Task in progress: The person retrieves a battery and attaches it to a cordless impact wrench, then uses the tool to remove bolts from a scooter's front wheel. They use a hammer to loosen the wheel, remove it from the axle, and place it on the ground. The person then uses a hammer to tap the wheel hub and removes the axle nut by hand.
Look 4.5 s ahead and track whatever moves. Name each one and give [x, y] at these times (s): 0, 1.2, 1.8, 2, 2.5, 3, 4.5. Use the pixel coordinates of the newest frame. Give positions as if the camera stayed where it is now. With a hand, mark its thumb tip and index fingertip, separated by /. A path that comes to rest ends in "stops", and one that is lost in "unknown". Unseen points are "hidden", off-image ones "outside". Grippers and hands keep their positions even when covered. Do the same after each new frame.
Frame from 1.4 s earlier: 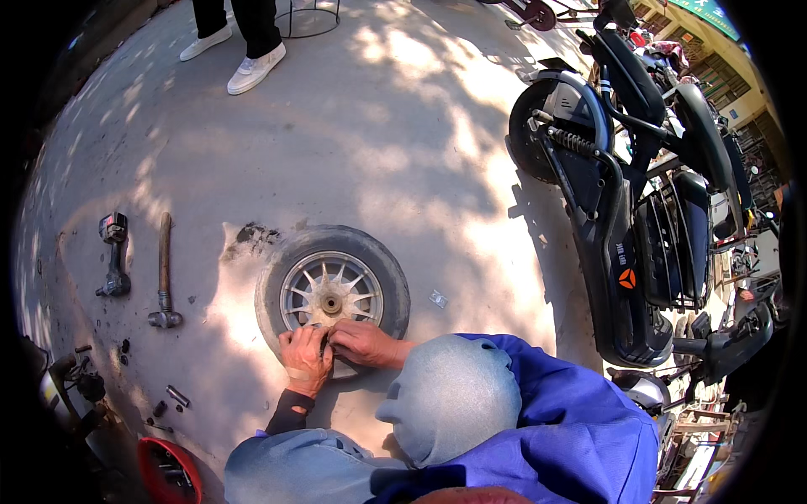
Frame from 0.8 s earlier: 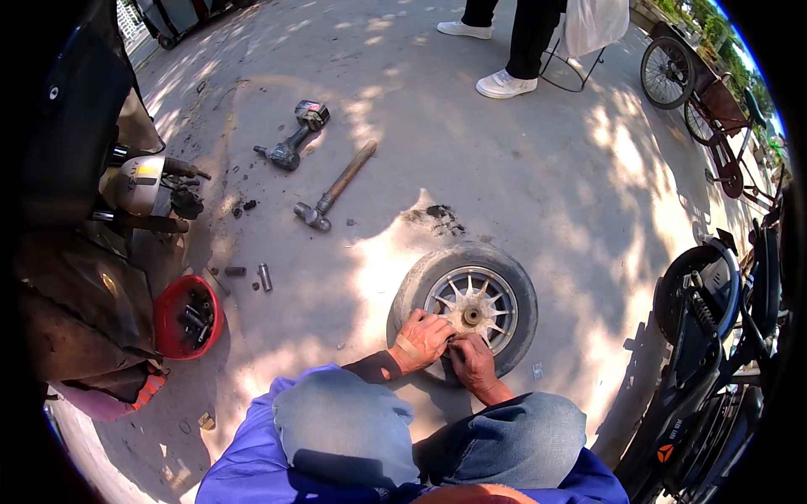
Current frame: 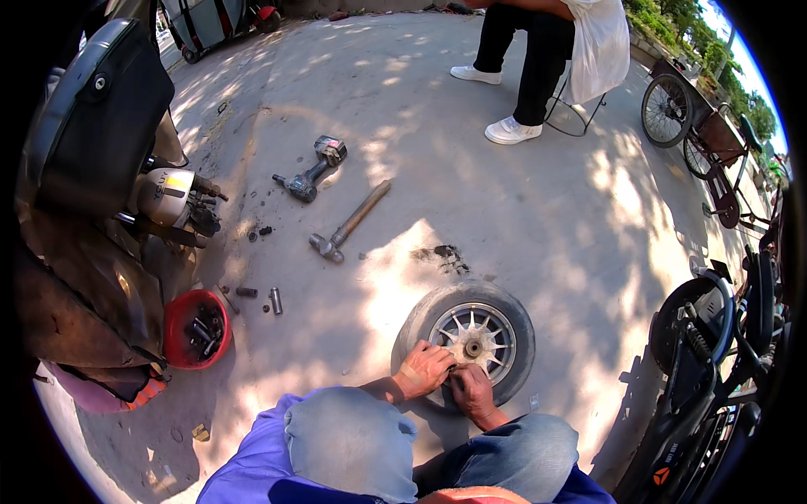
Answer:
scooter wheel with black tire and silver spoked rim: [469, 345] [461, 335] stops
left hand: [448, 371]/[454, 362] [432, 404]/[442, 367] [443, 392]/[443, 363] [440, 383]/[441, 359] [441, 381]/[438, 360] [440, 382]/[440, 361] [417, 331]/[393, 307]
right hand: [453, 380]/[455, 375] [461, 378]/[463, 373] [466, 371]/[469, 365] [470, 364]/[476, 361] [466, 367]/[472, 364] stops

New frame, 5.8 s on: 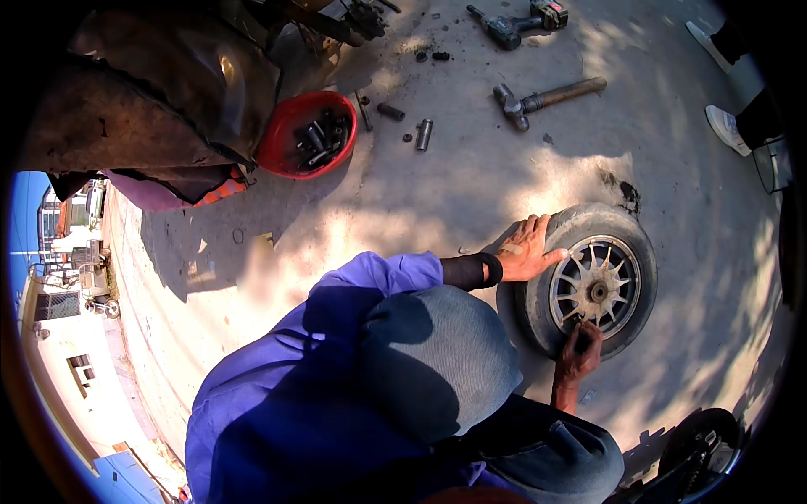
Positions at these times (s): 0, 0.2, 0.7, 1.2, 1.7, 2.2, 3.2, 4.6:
left hand: [566, 255]/[545, 218] [566, 254]/[544, 216] [564, 252]/[542, 213] [560, 252]/[542, 212] [557, 256]/[543, 215] [553, 259]/[541, 214] [544, 249]/[537, 211] [543, 317]/[570, 300]
right hand: [579, 327]/[583, 329] [578, 327]/[582, 329] [576, 327]/[580, 329] [574, 326]/[579, 328] [572, 326]/[577, 327] [573, 326]/[578, 327] [568, 326]/[576, 325] [561, 326]/[572, 323]

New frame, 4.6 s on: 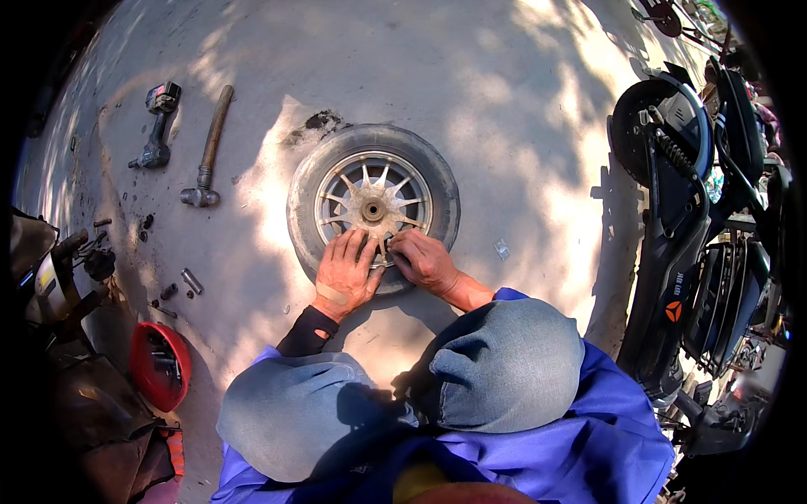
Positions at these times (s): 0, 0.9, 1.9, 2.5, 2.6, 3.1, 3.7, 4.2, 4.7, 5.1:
left hand: [379, 270]/[375, 238] [360, 240]/[355, 209] [320, 235]/[300, 231] [323, 232]/[306, 225] [322, 232]/[304, 227] [328, 244]/[305, 232] [321, 230]/[320, 223] [323, 235]/[321, 221] [322, 240]/[320, 226] [320, 242]/[318, 227]

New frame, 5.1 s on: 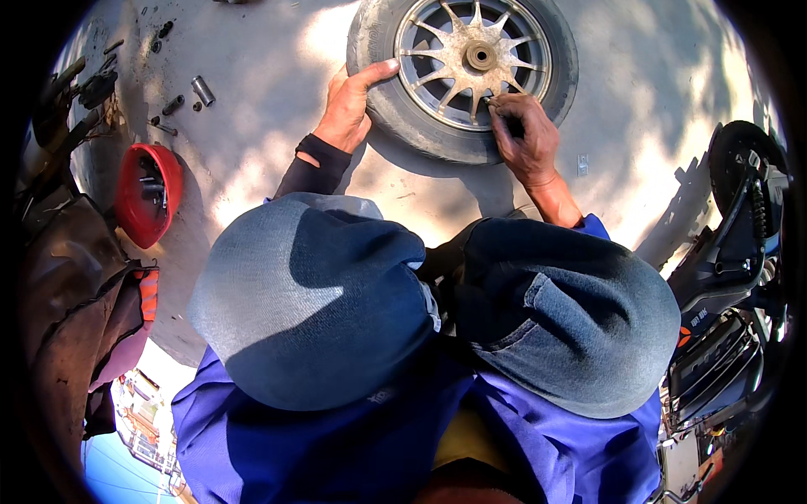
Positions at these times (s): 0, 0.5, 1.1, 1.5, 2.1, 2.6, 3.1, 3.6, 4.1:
scooter wheel with black tire and silver spoked rim: [470, 63] [469, 63] [470, 61] [471, 62] [471, 62] [470, 61] [482, 48] [535, 82] [542, 118]
left hand: [392, 66]/[391, 50] [391, 66]/[390, 54] [392, 68]/[391, 54] [393, 66]/[392, 54] [392, 65]/[394, 56] [392, 65]/[394, 56] [410, 66]/[375, 22] [472, 132]/[502, 1] [479, 146]/[519, 50]
right hand: [494, 114]/[500, 108] [494, 115]/[500, 110] [495, 118]/[501, 112] [494, 117]/[501, 111] [494, 117]/[500, 111] [495, 116]/[501, 110] [620, 125]/[673, 108] [552, 147]/[567, 21] [564, 178]/[573, 70]

